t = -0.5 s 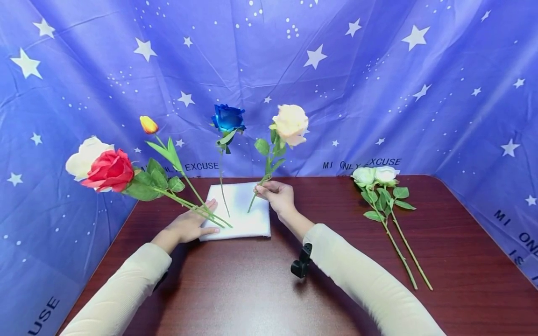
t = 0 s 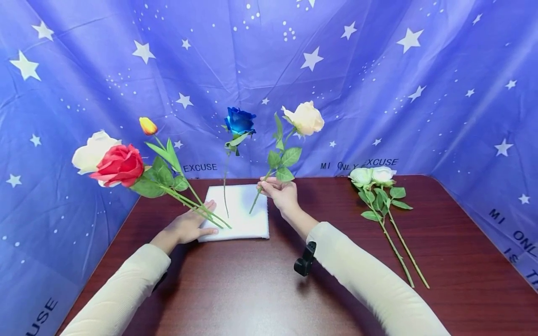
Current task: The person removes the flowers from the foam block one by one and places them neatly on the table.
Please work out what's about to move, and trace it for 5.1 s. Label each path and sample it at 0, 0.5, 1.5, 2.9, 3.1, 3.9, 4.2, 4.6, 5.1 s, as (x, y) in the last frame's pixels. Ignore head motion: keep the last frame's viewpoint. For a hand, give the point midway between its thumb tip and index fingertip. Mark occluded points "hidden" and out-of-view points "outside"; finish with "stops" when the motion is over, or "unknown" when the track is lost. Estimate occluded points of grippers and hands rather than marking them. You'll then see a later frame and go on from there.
peach rose: (282, 152) (281, 158) (305, 168) (333, 187) (337, 191) (358, 201) (360, 209) (359, 208) (355, 206)
right hand: (265, 182) (279, 189) (304, 200) (339, 218) (342, 220) (363, 229) (369, 235) (366, 232) (376, 227)

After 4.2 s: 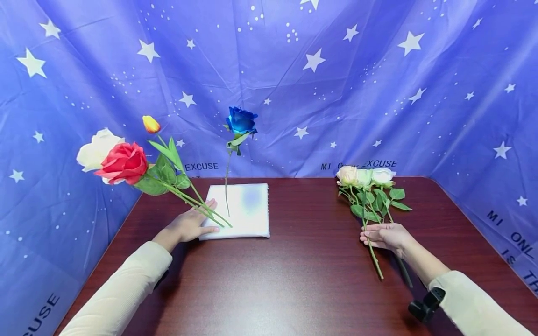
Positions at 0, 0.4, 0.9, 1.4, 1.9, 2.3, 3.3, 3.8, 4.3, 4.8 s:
blue rose: (230, 151) (230, 151) (230, 151) (230, 151) (230, 151) (230, 151) (232, 152) (227, 156) (242, 162) (231, 166)
right hand: (368, 234) (366, 232) (376, 227) (359, 210) (318, 198) (284, 194) (229, 192) (225, 198) (230, 197) (231, 195)

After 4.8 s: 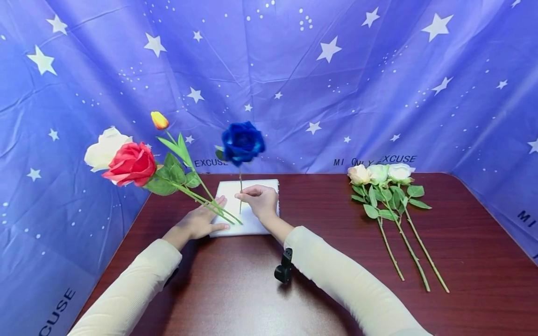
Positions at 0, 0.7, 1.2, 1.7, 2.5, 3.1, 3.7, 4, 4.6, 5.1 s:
blue rose: (240, 163) (259, 148) (251, 147) (266, 157) (273, 159) (260, 147) (274, 162) (274, 161) (289, 143) (291, 159)
right hand: (241, 194) (243, 192) (244, 190) (245, 194) (249, 192) (249, 189) (251, 191) (252, 188) (261, 180) (284, 194)

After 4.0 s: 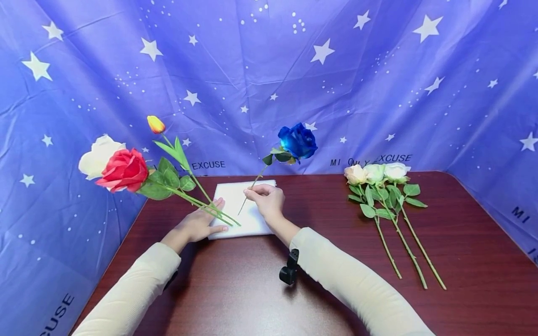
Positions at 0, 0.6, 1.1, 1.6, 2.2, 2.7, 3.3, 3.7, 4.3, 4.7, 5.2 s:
blue rose: (271, 162) (285, 145) (286, 161) (307, 165) (319, 170) (321, 177) (336, 188) (338, 199) (343, 206) stops
right hand: (249, 190) (257, 181) (281, 194) (308, 202) (316, 207) (324, 211) (337, 217) (347, 226) (350, 231) (351, 230) (356, 227)

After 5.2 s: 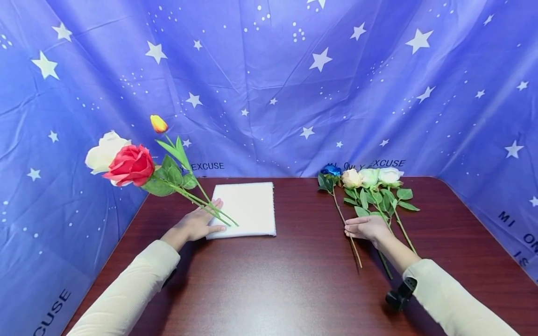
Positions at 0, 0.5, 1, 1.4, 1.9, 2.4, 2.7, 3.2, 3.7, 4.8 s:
red rose: (165, 183) (165, 183) (165, 183) (165, 183) (165, 183) (165, 183) (165, 183) (165, 183) (178, 181) (268, 158)
right hand: (351, 228) (352, 227) (339, 215) (305, 205) (262, 204) (226, 208) (216, 210) (214, 208) (222, 206) (254, 196)

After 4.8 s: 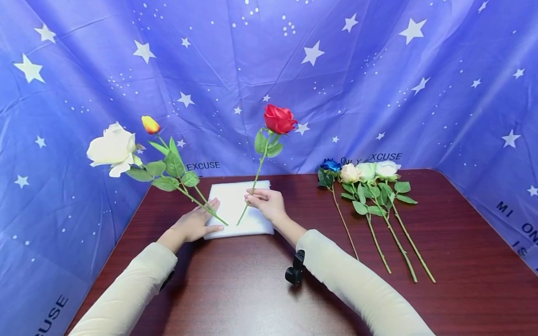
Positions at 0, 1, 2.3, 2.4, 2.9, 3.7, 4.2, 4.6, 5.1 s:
red rose: (263, 156) (264, 156) (256, 150) (256, 148) (265, 153) (281, 169) (290, 180) (302, 188) (321, 190)
right hand: (250, 195) (250, 195) (248, 186) (250, 185) (262, 190) (284, 203) (296, 210) (309, 218) (324, 219)

